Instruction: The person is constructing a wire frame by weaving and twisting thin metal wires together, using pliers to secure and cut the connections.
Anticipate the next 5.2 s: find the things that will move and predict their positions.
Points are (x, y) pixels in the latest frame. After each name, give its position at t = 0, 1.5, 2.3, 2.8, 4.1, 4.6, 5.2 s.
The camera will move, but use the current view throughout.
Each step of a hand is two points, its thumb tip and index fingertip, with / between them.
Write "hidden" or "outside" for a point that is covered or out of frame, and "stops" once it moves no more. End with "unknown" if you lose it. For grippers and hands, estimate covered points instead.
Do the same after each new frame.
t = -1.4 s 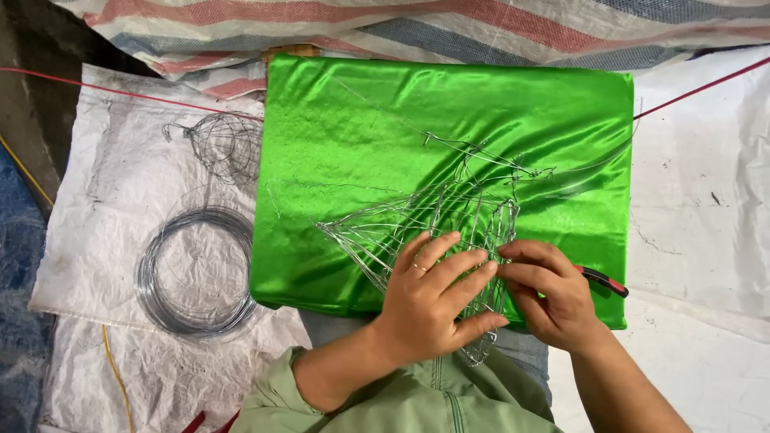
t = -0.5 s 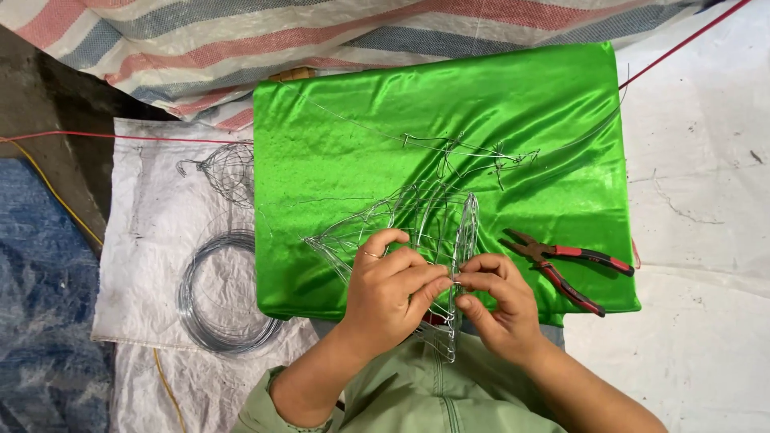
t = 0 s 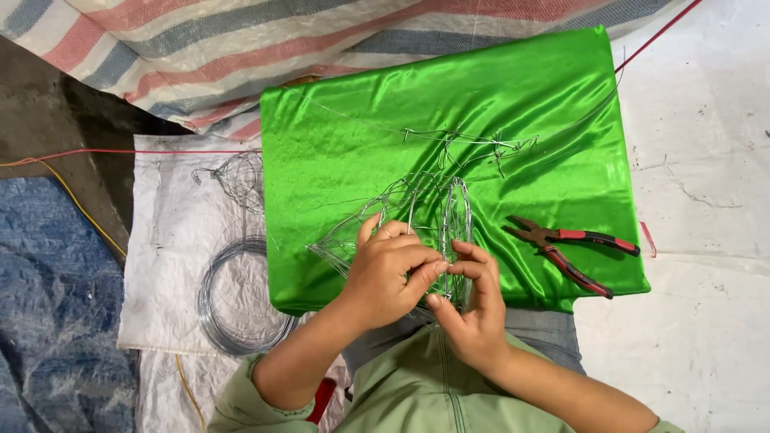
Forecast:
large cone-shaped wire frame: (407, 235) (452, 214) (364, 275) (317, 184) (345, 205) (342, 202) (455, 198)
red and black pliers: (556, 245) (556, 245) (564, 236) (571, 249) (473, 295) (495, 293) (583, 364)
left hand: (440, 268)/(438, 267) (448, 340)/(451, 292) (405, 346)/(354, 331) (396, 305)/(343, 323) (403, 302)/(396, 312) (406, 299)/(404, 311) (431, 336)/(441, 336)
right hand: (431, 299)/(447, 269) (455, 334)/(461, 305) (564, 274)/(596, 228) (562, 275)/(559, 260) (457, 318)/(450, 289) (481, 325)/(481, 317) (540, 385)/(559, 407)

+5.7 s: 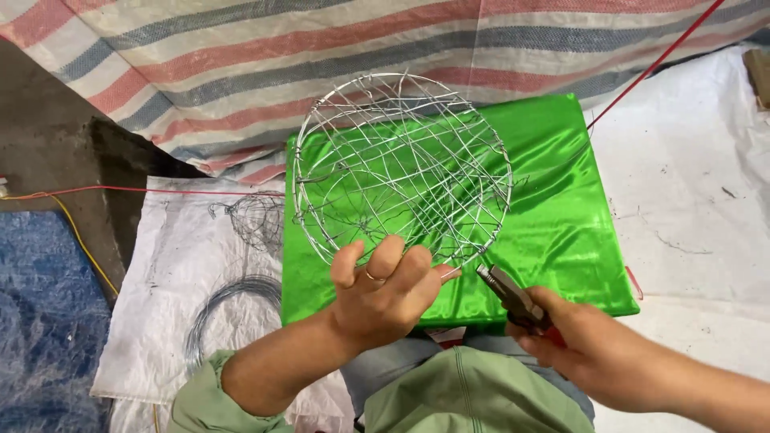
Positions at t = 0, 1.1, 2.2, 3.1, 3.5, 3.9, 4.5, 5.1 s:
large cone-shaped wire frame: (403, 174) (437, 263) (391, 97) (455, 96) (449, 106) (432, 100) (394, 119) (393, 144)
red and black pliers: (532, 318) (518, 304) (460, 320) (465, 344) (460, 343) (454, 339) (461, 335) (497, 311)
left hand: (448, 258)/(424, 272) (441, 279)/(400, 262) (389, 243)/(388, 266) (401, 267)/(394, 272) (396, 259)/(392, 264) (397, 245)/(401, 257) (410, 251)/(409, 259) (426, 244)/(415, 246)
right hand: (528, 347)/(513, 323) (503, 331)/(493, 290) (451, 343)/(427, 301) (475, 354)/(430, 341) (463, 353)/(423, 326) (454, 341)/(418, 316) (443, 331)/(436, 336) (488, 333)/(469, 298)

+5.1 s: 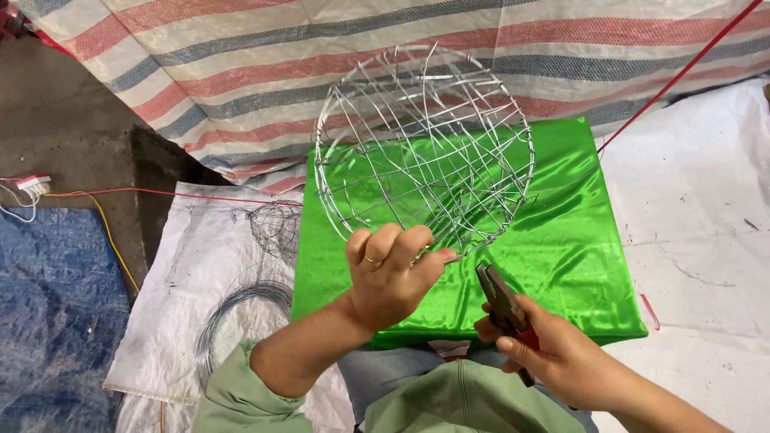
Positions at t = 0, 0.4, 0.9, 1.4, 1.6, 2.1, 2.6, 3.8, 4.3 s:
large cone-shaped wire frame: (425, 156) (423, 158) (390, 135) (395, 151) (408, 150) (378, 147) (381, 273) (424, 277) (395, 242)
red and black pliers: (513, 322) (509, 327) (512, 330) (486, 338) (484, 334) (500, 326) (514, 304) (495, 284) (454, 315)
left hand: (449, 250)/(440, 251) (452, 246)/(438, 255) (419, 239)/(400, 265) (411, 247)/(403, 270) (422, 247)/(408, 272) (408, 243)/(391, 266) (427, 280)/(408, 259) (365, 307)/(344, 294) (368, 292)/(333, 255)
right hand: (503, 343)/(485, 309) (500, 340)/(475, 322) (507, 345)/(477, 322) (484, 352)/(451, 339) (481, 349)/(447, 338) (497, 342)/(465, 322) (503, 323)/(477, 284) (469, 313)/(464, 274) (428, 331)/(443, 297)

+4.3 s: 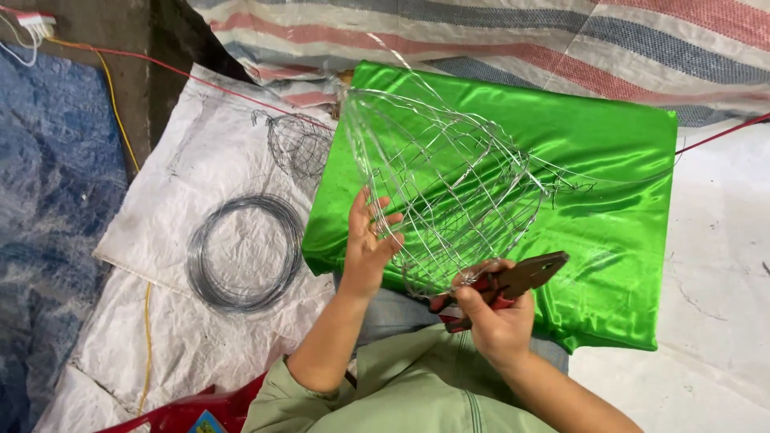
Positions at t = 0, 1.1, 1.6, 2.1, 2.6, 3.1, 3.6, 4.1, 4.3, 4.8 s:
large cone-shaped wire frame: (448, 192) (468, 185) (465, 176) (466, 175) (469, 176) (483, 178) (487, 181) (490, 183) stops
red and black pliers: (496, 289) (551, 223) (545, 232) (524, 244) (546, 320) (552, 335) (552, 338) (561, 352) (562, 349) (567, 358)
left hand: (401, 238)/(368, 187) (441, 189)/(415, 165) (505, 242)/(505, 235) (501, 227)/(499, 233) (486, 245)/(488, 240) (496, 263)/(491, 261) (495, 269)/(491, 266) (506, 280)/(492, 271) (505, 274)/(491, 272) (498, 269)/(495, 272)
right hand: (463, 297)/(488, 266) (523, 240)/(529, 221) (516, 246)/(518, 230) (511, 241)/(512, 229) (541, 335)/(516, 318) (541, 342)/(515, 334) (541, 343)/(517, 342) (556, 366)/(529, 355) (556, 365)/(527, 351) (562, 372)/(532, 355)

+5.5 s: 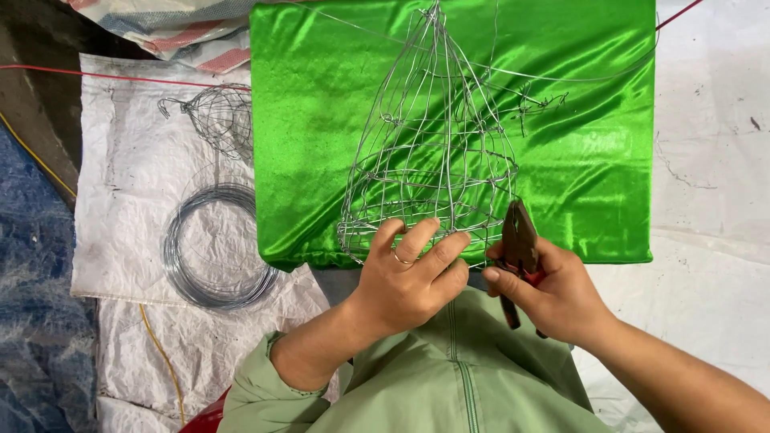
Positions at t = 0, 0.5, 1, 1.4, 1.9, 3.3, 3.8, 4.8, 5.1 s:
large cone-shaped wire frame: (431, 156) (430, 155) (428, 157) (426, 159) (431, 160) (430, 164) (429, 164) (424, 166) (418, 170)
red and black pliers: (521, 259) (505, 256) (508, 256) (511, 261) (539, 328) (532, 320) (529, 319) (533, 327) (529, 325)
left hand: (461, 250)/(450, 271) (472, 264)/(460, 267) (468, 246)/(485, 240) (465, 247)/(481, 236) (463, 254)/(486, 231) (472, 255)/(486, 235) (476, 255)/(486, 238) (460, 259)/(476, 246) (453, 265)/(483, 241)
right hand: (482, 277)/(491, 265) (475, 274)/(513, 276) (472, 277)/(497, 281) (478, 281)/(489, 269) (534, 346)/(503, 327) (533, 340)/(503, 311) (521, 336)/(514, 327) (530, 348)/(524, 340) (528, 345)/(514, 337)

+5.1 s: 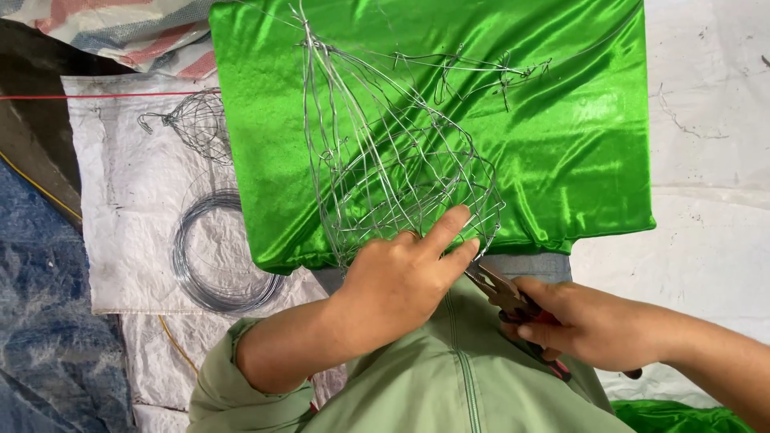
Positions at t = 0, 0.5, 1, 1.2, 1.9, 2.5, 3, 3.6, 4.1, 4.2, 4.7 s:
large cone-shaped wire frame: (391, 168) (384, 170) (369, 171) (362, 169) (340, 232) (346, 234) (351, 232) (353, 232) (360, 228) (364, 228) (368, 226)
red and black pliers: (527, 313) (512, 298) (503, 285) (502, 278) (452, 261) (447, 282) (450, 289) (448, 289) (486, 289) (478, 292) (457, 312)
left hand: (438, 262)/(466, 236) (445, 262)/(464, 231) (427, 239)/(445, 221) (413, 227)/(426, 200) (366, 221)/(373, 209) (367, 232)/(371, 228) (368, 231)/(374, 223) (355, 249)/(382, 227) (374, 233)/(392, 213) (366, 233)/(392, 214) (375, 231)/(389, 220)
right hand: (526, 333)/(513, 326) (511, 321)/(503, 306) (506, 308)/(493, 278) (494, 297)/(479, 266) (426, 273)/(430, 248) (419, 290)/(426, 265) (418, 301)/(424, 272) (421, 297)/(423, 269) (483, 307)/(470, 259) (480, 310)/(462, 283) (472, 330)/(432, 316)

